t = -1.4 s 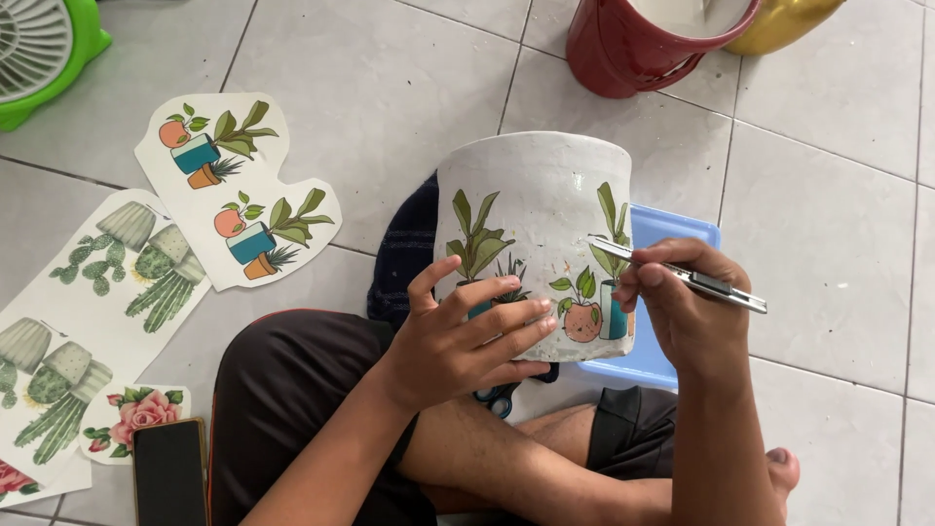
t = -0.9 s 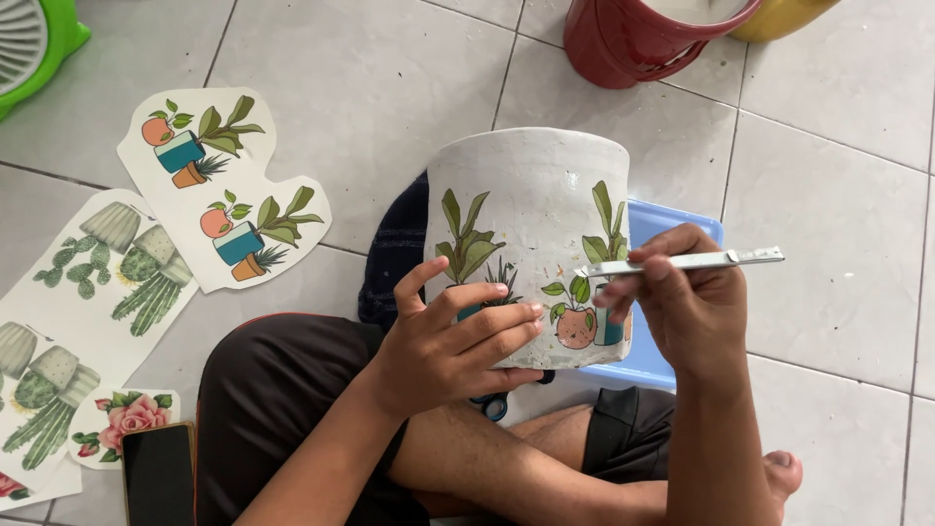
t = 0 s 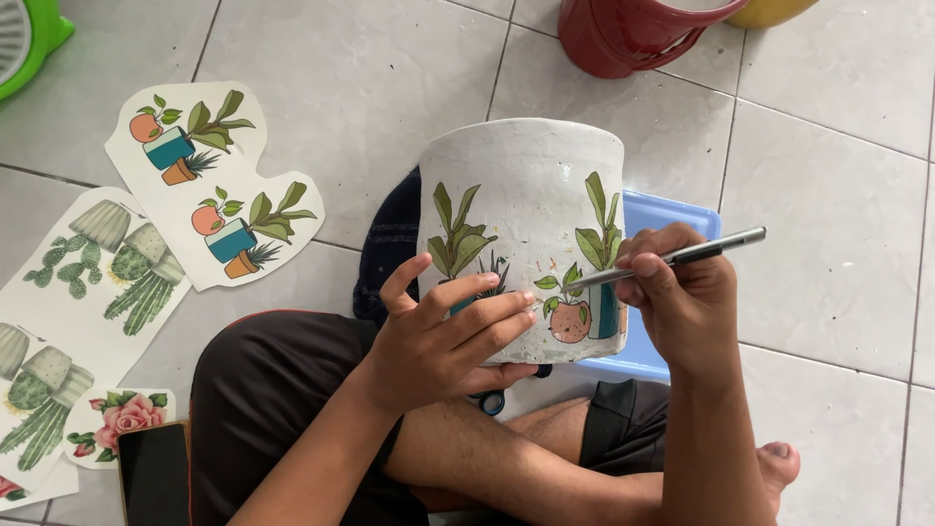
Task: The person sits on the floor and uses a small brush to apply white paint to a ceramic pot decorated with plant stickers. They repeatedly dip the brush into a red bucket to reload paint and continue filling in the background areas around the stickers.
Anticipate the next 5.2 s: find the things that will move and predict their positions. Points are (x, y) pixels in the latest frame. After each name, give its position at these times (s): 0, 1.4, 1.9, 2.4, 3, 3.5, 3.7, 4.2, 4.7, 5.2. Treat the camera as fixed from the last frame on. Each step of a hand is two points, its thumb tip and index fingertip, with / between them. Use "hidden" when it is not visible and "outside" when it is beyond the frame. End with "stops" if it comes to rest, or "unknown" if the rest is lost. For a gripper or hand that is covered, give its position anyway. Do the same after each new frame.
white ceramic pot with plant stickers: (522, 238) (524, 243) (525, 242) (526, 250) (518, 255) stops
slim silver craft knife: (669, 259) (653, 267) (658, 273) (660, 289) (654, 316) (647, 338) (646, 340) (645, 356) (644, 353) (643, 337)
left hand: (537, 362)/(533, 314) (540, 364)/(534, 330) (540, 364)/(534, 330) (540, 369)/(534, 335) (536, 373)/(528, 341) (533, 370)/(527, 339) (533, 368)/(527, 337) (535, 369)/(530, 338) (532, 372)/(561, 284) (541, 369)/(549, 285)
right hand: (642, 253)/(629, 267) (619, 267)/(615, 275) (623, 266)/(621, 279) (634, 277)/(630, 286) (637, 298)/(630, 309) (637, 316)/(624, 329) (636, 317)/(626, 330) (638, 332)/(625, 344) (644, 335)/(625, 342) (626, 313)/(612, 318)

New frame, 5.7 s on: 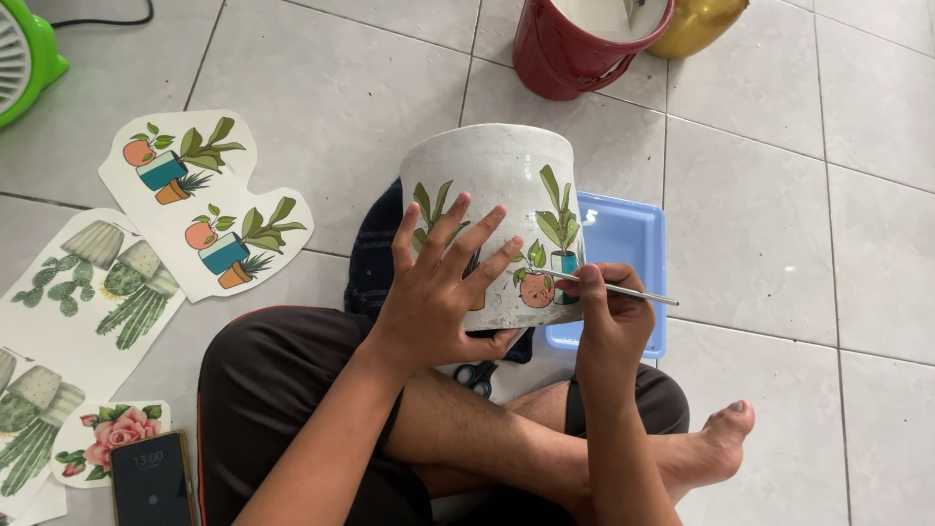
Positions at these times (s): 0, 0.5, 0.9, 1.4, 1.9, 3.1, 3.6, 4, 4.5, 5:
slim silver craft knife: (603, 286) (599, 273) (600, 263) (602, 245) (602, 242) (605, 284) (587, 323) (589, 327) (610, 343) (716, 326)
left hand: (517, 328)/(525, 243) (522, 324)/(512, 243) (523, 324)/(513, 242) (521, 325)/(513, 242) (518, 324)/(510, 241) (519, 322)/(510, 240) (514, 326)/(511, 243) (520, 329)/(516, 247) (522, 336)/(518, 254) (172, 469)/(118, 431)
right hand: (588, 266)/(579, 279) (576, 254)/(571, 269) (579, 249)/(576, 261) (590, 240)/(582, 243) (592, 236)/(581, 238) (570, 274)/(572, 268) (553, 295)/(548, 284) (565, 310)/(558, 291) (586, 314)/(578, 295) (724, 312)/(708, 281)

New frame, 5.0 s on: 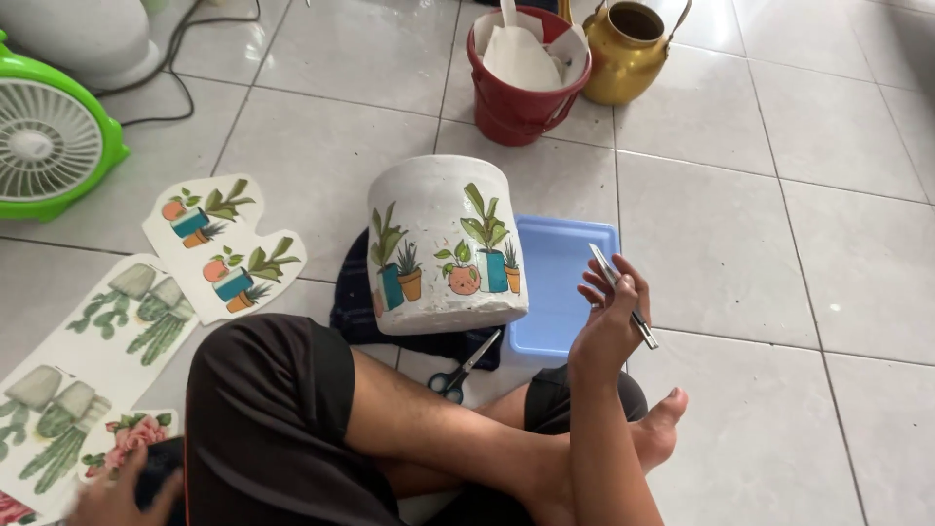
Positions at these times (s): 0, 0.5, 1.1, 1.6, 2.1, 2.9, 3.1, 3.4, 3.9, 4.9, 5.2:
slim silver craft knife: (624, 297) (614, 299) (582, 290) (554, 289) (516, 290) (502, 293) (498, 292) (493, 289) (513, 279) (502, 282) (520, 280)
left hand: (184, 475)/(142, 439) (195, 448)/(144, 441) (191, 355)/(150, 319) (449, 313)/(448, 256) (452, 299)/(438, 247) (449, 301)/(436, 251) (451, 303)/(438, 252) (449, 302)/(436, 251) (448, 302)/(438, 255) (451, 305)/(437, 247) (449, 303)/(429, 250)
right hand: (626, 282)/(613, 260) (615, 284)/(597, 266) (579, 272)/(571, 262) (543, 270)/(540, 265) (502, 273)/(501, 268) (487, 277)/(485, 274) (482, 276)/(479, 275) (474, 277)/(474, 272) (499, 268)/(492, 266) (488, 270)/(482, 269) (507, 264)/(504, 263)

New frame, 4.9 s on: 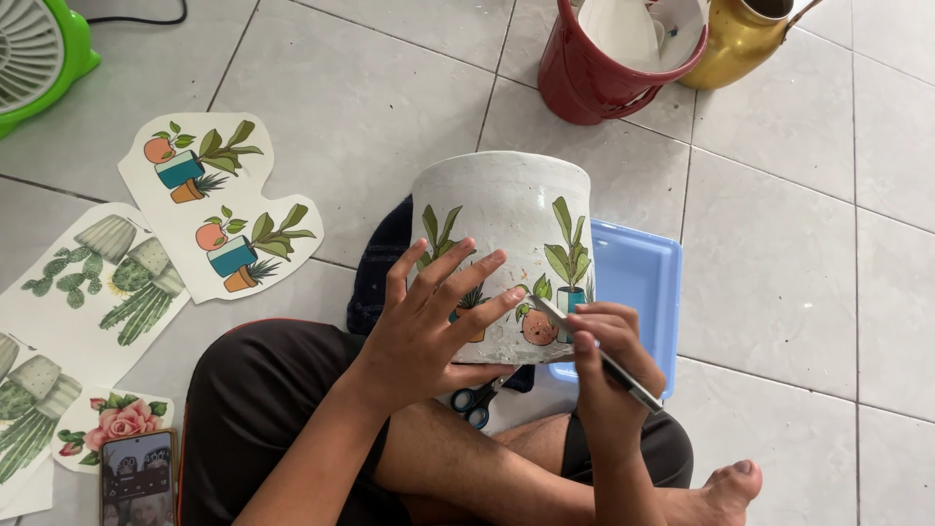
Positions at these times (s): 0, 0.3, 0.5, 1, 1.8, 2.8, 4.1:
white ceramic pot with plant stickers: (503, 256) (502, 255) (502, 256) (504, 256) (504, 253) (503, 252) (494, 235)
slim silver craft knife: (596, 352) (613, 346) (610, 345) (576, 342) (568, 335) (591, 338) (666, 388)
left hand: (522, 367)/(520, 296) (522, 366)/(508, 297) (522, 366)/(520, 298) (517, 365)/(510, 292) (518, 367)/(499, 292) (521, 365)/(513, 301) (484, 403)/(513, 410)
right hand: (579, 333)/(568, 327) (601, 325)/(591, 316) (598, 324)/(588, 317) (552, 324)/(555, 315) (543, 324)/(547, 310) (570, 329)/(568, 323) (659, 371)/(646, 357)

